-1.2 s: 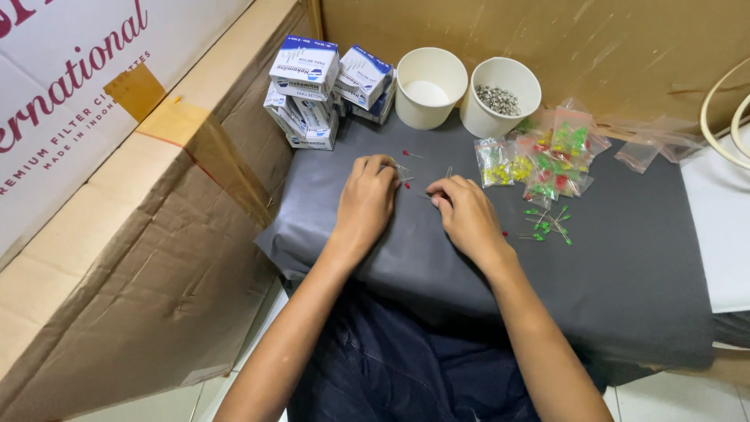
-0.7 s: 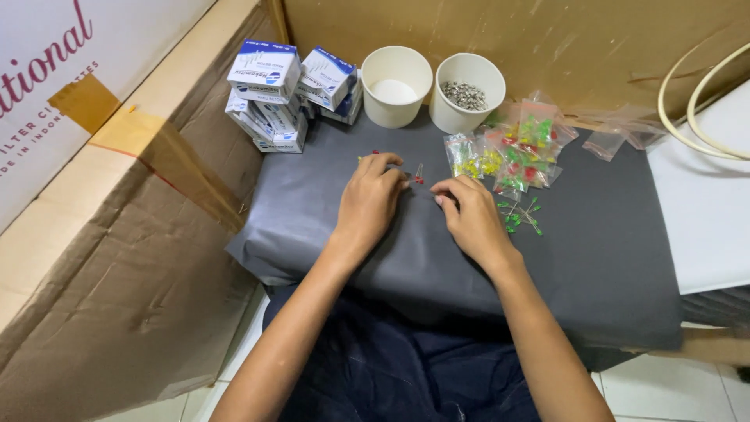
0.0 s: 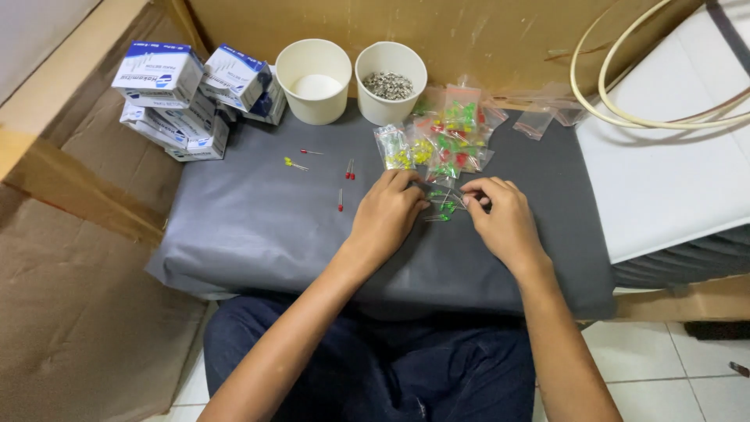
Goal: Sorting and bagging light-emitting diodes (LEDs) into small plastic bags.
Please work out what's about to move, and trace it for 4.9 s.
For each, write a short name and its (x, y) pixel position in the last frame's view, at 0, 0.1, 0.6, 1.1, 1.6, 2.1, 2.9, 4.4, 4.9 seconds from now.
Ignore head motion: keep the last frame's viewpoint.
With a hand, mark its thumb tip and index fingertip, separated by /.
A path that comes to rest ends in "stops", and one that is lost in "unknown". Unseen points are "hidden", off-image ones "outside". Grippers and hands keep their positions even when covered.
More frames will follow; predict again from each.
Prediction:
small clear zip bag: (532, 123) (532, 123) (532, 123) (532, 123) (532, 123) (534, 112) (467, 134) (456, 159) (461, 159)
left hand: (424, 207)/(420, 201) (432, 209)/(427, 203) (464, 196)/(460, 188) (520, 154)/(522, 144) (516, 121)/(530, 105) (530, 115)/(537, 109) (463, 128)/(464, 124) (466, 159)/(467, 138) (471, 161)/(474, 142)
right hand: (468, 200)/(463, 192) (469, 201)/(466, 192) (497, 190)/(494, 182) (544, 155)/(546, 142) (537, 130)/(543, 105) (544, 126)/(544, 113) (487, 117)/(485, 107) (473, 155)/(476, 140) (478, 149)/(481, 149)

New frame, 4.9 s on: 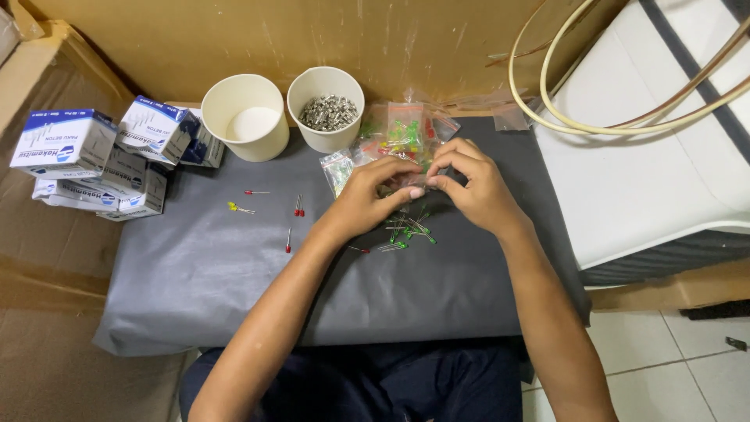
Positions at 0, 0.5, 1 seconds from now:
left hand: (419, 194)/(420, 172) (414, 191)/(412, 179) (409, 182)/(416, 166)
right hand: (427, 179)/(430, 178) (419, 195)/(423, 183) (426, 183)/(425, 182)

